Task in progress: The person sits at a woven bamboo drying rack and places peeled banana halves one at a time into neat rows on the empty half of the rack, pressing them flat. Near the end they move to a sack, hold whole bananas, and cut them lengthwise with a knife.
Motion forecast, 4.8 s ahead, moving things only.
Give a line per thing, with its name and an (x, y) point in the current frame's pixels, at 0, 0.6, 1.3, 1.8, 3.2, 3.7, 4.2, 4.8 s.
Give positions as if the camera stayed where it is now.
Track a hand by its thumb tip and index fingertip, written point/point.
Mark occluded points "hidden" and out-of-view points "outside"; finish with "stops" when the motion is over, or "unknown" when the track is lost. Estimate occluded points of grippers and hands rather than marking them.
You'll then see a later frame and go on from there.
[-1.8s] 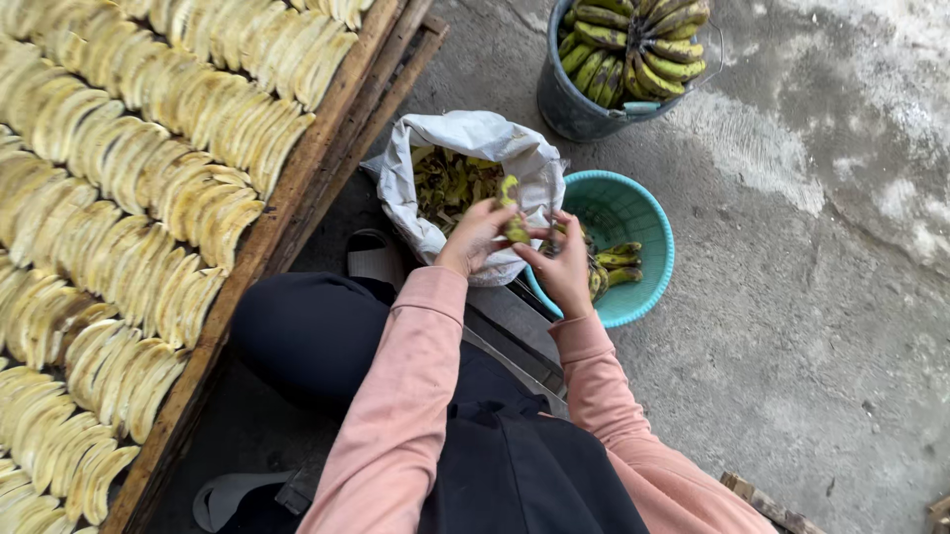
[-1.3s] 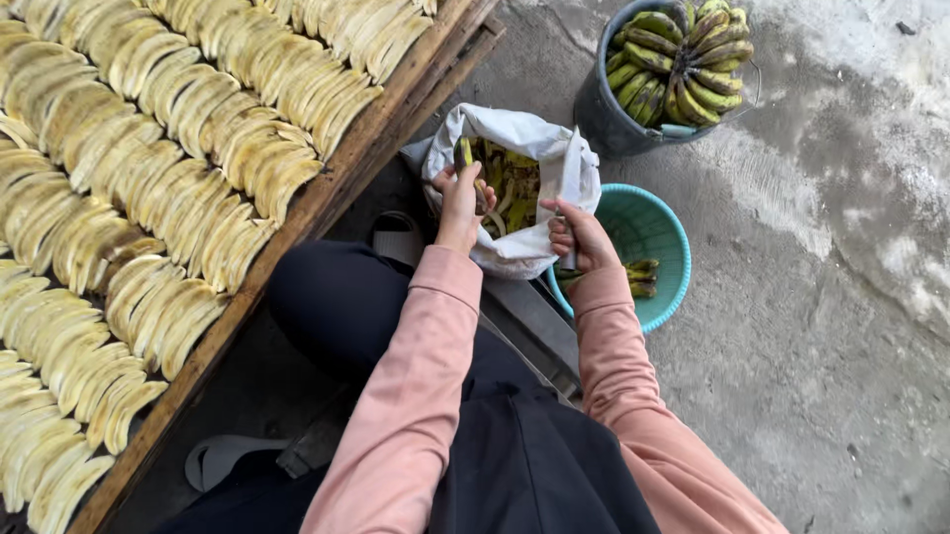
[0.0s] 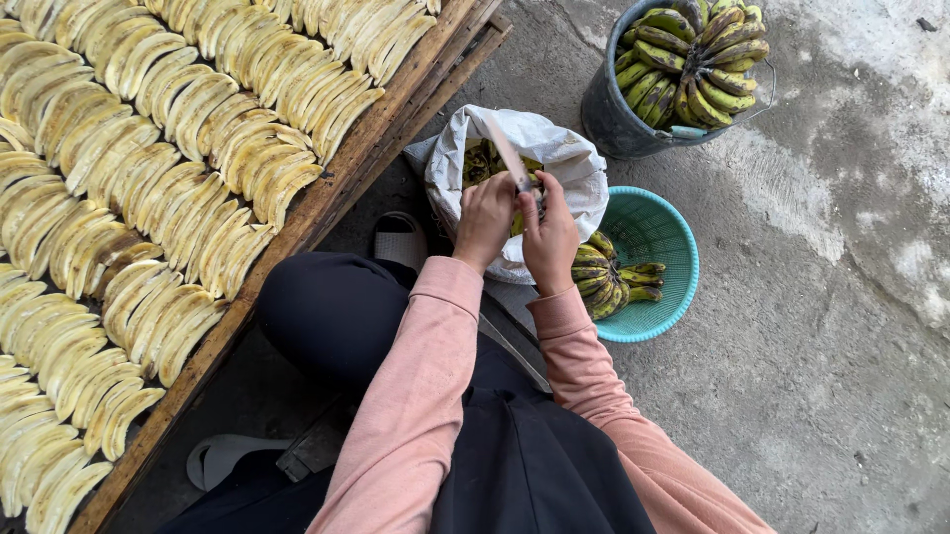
kitchen knife: (514, 162) (556, 187) (544, 142) (634, 147) (542, 142) (597, 125) (631, 121) (591, 130)
small banana: (514, 205) (499, 158) (503, 168) (494, 182) (516, 183) (529, 188) (525, 176) (509, 162)
left hand: (521, 197)/(521, 173) (504, 165)/(505, 141) (478, 154)/(511, 145) (475, 152)/(488, 150) (488, 168)/(524, 186) (505, 183)/(535, 161) (519, 184)/(527, 155) (524, 171)/(517, 131)
right hand: (522, 195)/(540, 174) (574, 186)/(545, 198) (522, 177)/(524, 175) (581, 171)/(577, 178) (511, 188)/(519, 166) (564, 156)/(557, 159) (586, 148)/(579, 149) (539, 173)/(553, 144)

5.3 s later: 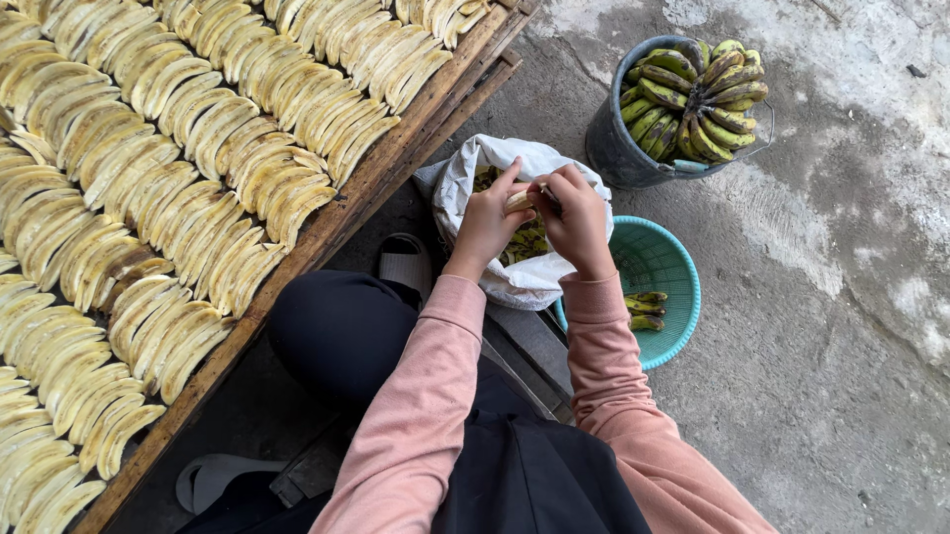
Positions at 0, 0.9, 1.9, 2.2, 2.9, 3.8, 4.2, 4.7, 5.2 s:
kitchen knife: (546, 194) (462, 234) (484, 238) (486, 243) (485, 197) (620, 146) (697, 263) (694, 308) (660, 277)
small banana: (520, 200) (461, 199) (478, 203) (478, 203) (499, 215) (422, 171) outside hidden hidden
left hand: (534, 210)/(522, 156) (420, 163)/(452, 155) (446, 159)/(474, 163) (442, 158)/(471, 161) (478, 170)/(499, 177) (424, 123)/(425, 130) (4, 398)/outside unknown
right hand: (532, 194)/(536, 185) (489, 267)/(486, 224) (501, 258)/(496, 217) (500, 266)/(497, 224) (510, 238)/(510, 201) (616, 186)/(662, 142) (667, 278)/(700, 277) (672, 314)/(684, 318) (658, 303)/(663, 288)

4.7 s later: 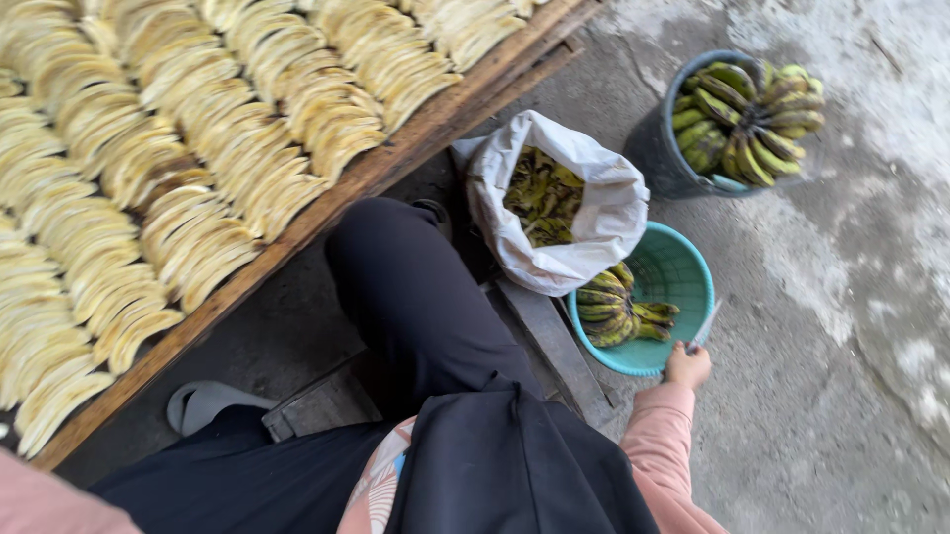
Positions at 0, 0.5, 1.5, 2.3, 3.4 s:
kitchen knife: (702, 328) (674, 291) (626, 339) (557, 188) (583, 235)
small green banana: (655, 311) (655, 311) (644, 276) (565, 200) (496, 141)
right hand: (679, 330)/(690, 335) (668, 316)/(675, 303) (649, 300)/(654, 298) (561, 217)/(582, 187) (595, 221)/(588, 221)

